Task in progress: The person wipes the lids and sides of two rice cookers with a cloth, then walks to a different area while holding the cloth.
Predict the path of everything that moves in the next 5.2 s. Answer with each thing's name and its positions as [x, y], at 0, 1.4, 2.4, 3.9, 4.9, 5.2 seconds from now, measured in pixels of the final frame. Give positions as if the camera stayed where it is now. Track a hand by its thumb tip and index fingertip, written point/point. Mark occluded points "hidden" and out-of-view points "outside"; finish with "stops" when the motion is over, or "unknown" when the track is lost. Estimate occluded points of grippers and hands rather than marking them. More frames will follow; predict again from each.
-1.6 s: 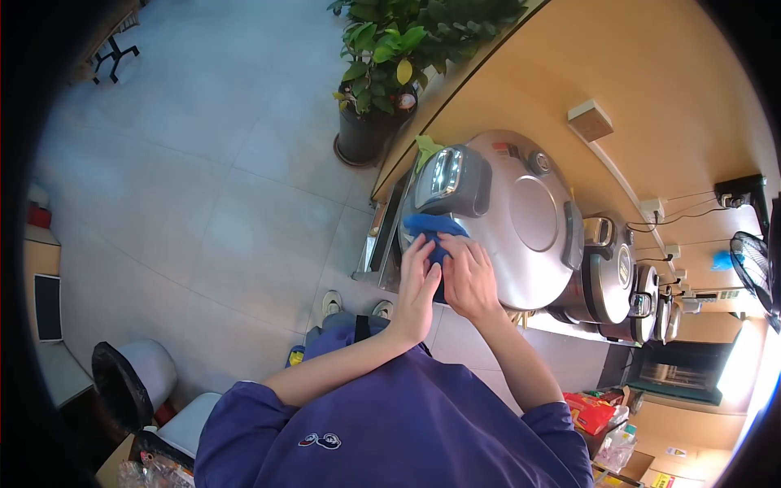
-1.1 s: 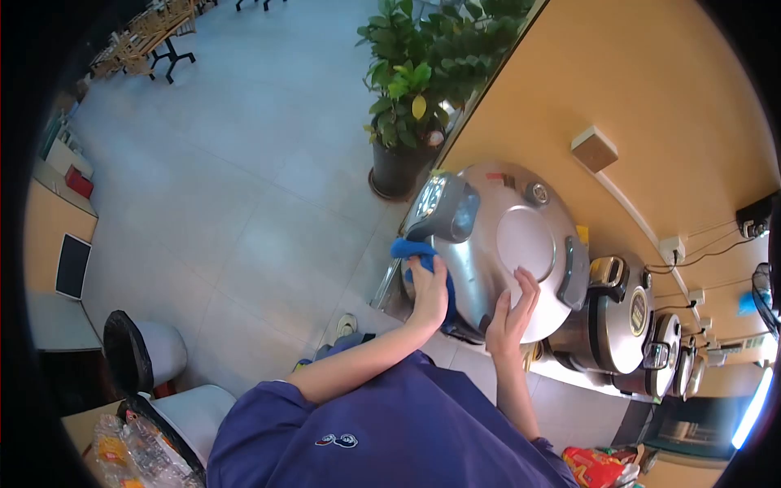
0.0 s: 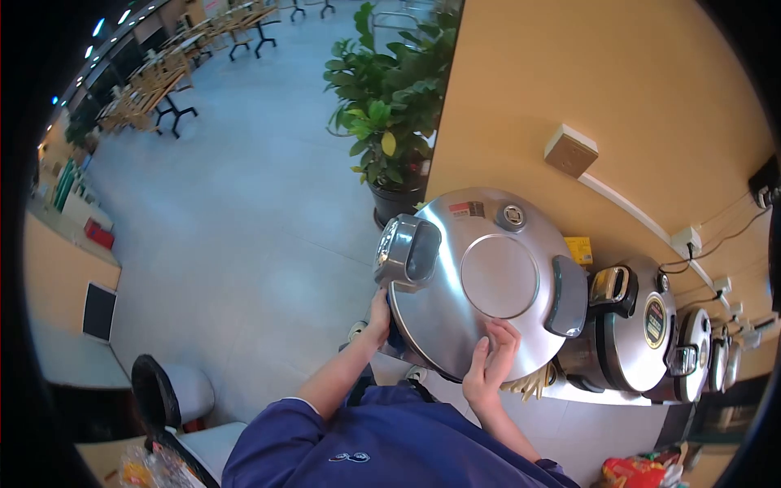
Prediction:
blue cloth: [394, 335] [416, 217] [497, 205] [395, 296] [393, 281] [398, 275]
left hand: [385, 286]/[399, 287] [411, 207]/[430, 210] [491, 203]/[500, 194] [395, 304]/[400, 300] [394, 290]/[400, 286] [398, 283]/[401, 279]
right hand: [484, 342]/[490, 327] [491, 327]/[516, 321] [496, 330]/[510, 326] stops

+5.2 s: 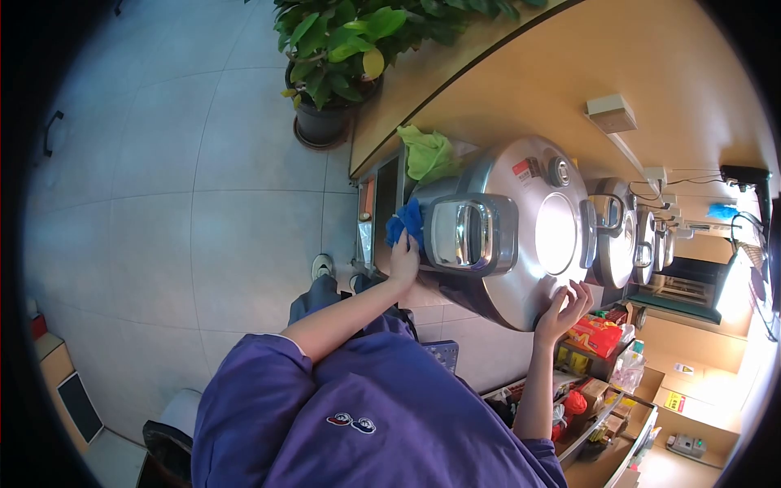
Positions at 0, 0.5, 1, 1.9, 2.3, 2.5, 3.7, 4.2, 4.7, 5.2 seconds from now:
blue cloth: [405, 224] [420, 186] [452, 157] [497, 132] [520, 137] [484, 142] [559, 189] [580, 267] [574, 289] [579, 234]
left hand: [412, 236]/[406, 226] [418, 199]/[417, 188] [442, 161]/[446, 154] [521, 135]/[525, 138] [512, 141]/[521, 140] [478, 160]/[487, 149] [540, 199]/[555, 202] [554, 294]/[582, 286] [570, 257]/[573, 243] [547, 225]/[542, 205]
right hand: [564, 289]/[573, 284] [565, 289]/[573, 283] [565, 289]/[573, 283] [567, 290]/[576, 285] [570, 292]/[577, 287] [570, 291]/[577, 286] [568, 293]/[579, 289] [569, 298]/[596, 284] [553, 317]/[571, 289] [573, 237]/[582, 224]

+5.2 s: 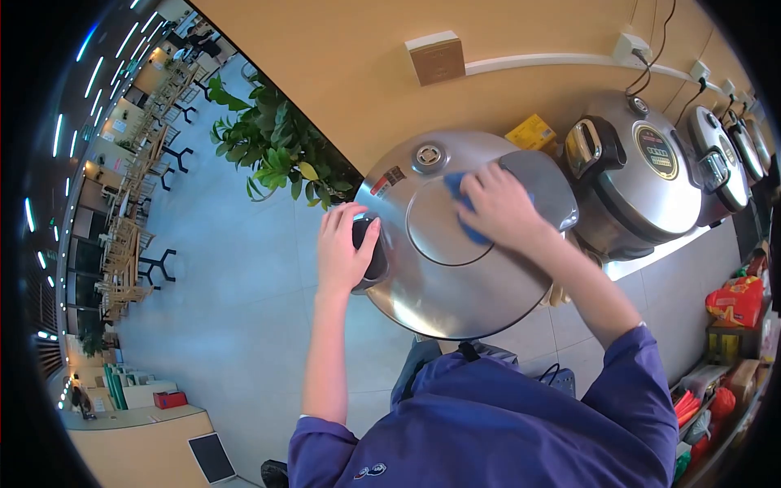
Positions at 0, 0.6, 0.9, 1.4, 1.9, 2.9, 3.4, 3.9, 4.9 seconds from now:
blue cloth: [470, 204] [456, 156] [481, 194] [450, 244] [404, 196] [435, 170] [429, 170] [428, 163] [423, 168]
left hand: [376, 223]/[362, 211] [362, 224]/[356, 223] [359, 222]/[354, 226] [357, 218]/[351, 225] [356, 219]/[350, 227] [352, 220]/[349, 230] stops
right hand: [459, 211]/[468, 190] [447, 132]/[454, 122] [456, 190]/[461, 177] [419, 264]/[428, 237] [378, 205]/[389, 184] [420, 176]/[440, 150] [414, 169]/[441, 151] [414, 170]/[440, 151] [404, 172]/[420, 148]

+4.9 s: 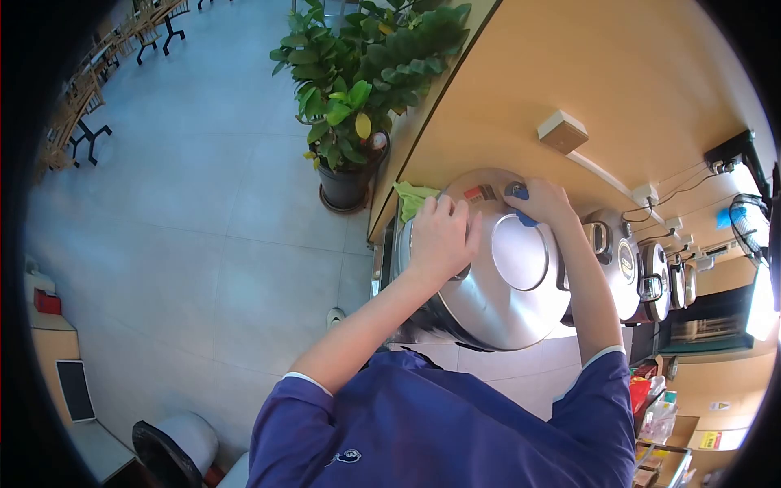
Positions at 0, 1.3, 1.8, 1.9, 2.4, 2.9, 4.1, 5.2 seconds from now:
blue cloth: [521, 204] [489, 189] [501, 264] [499, 281] [474, 209] [494, 252] [367, 215] [373, 300]
left hand: [476, 219]/[461, 219] [477, 218]/[463, 220] [473, 212]/[464, 213] [473, 213]/[464, 213] [467, 207]/[460, 214] [373, 217]/[387, 222] [322, 264]/[330, 272] [335, 295]/[339, 298]
right hand: [508, 198]/[521, 187] [467, 180]/[483, 163] [483, 285]/[490, 257] [482, 307]/[493, 272] [468, 221]/[473, 200] [492, 244]/[493, 235] [358, 225]/[371, 209] [364, 305]/[376, 293]

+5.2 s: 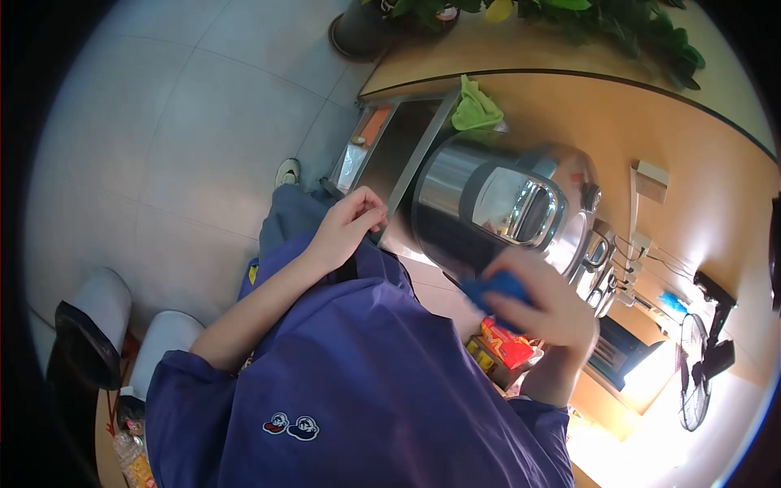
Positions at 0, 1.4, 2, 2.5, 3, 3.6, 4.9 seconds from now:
blue cloth: [494, 290] [541, 203] [514, 312] [550, 338] [563, 347] [574, 308] [560, 287]
left hand: [381, 210]/[383, 213] [416, 203]/[414, 208] [580, 222]/[575, 212] [591, 222]/[585, 202] [598, 219]/[578, 207] [597, 220]/[577, 206] unknown
right hand: [487, 297]/[492, 276] [485, 215]/[492, 212] [496, 323]/[502, 329] [566, 347]/[568, 331] [567, 349]/[570, 336] [539, 335]/[569, 313] [555, 293]/[576, 270]

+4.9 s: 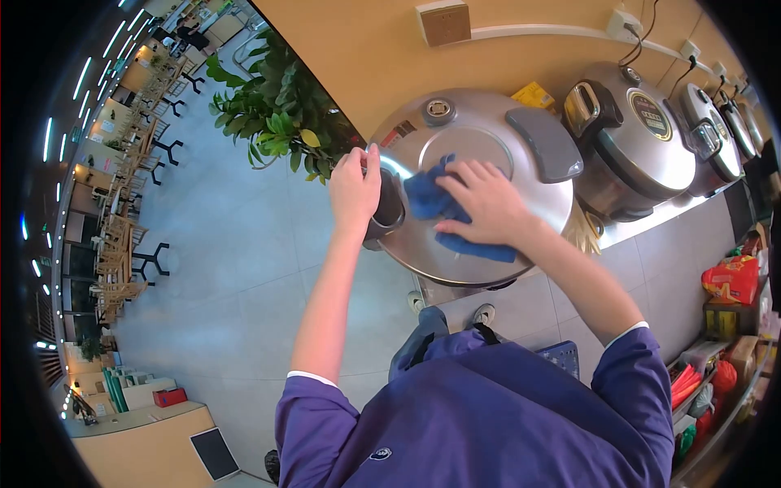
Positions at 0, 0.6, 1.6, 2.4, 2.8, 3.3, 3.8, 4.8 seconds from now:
blue cloth: [447, 210] [454, 235] [520, 265] [539, 235] [521, 252] [531, 271] [528, 260] [552, 233]
right hand: [441, 221]/[444, 179] [423, 240]/[427, 218] [505, 269]/[522, 256] [555, 218]/[547, 220] [548, 237]/[533, 243] [516, 273]/[540, 266] [539, 247]/[535, 246] [567, 202]/[558, 201]

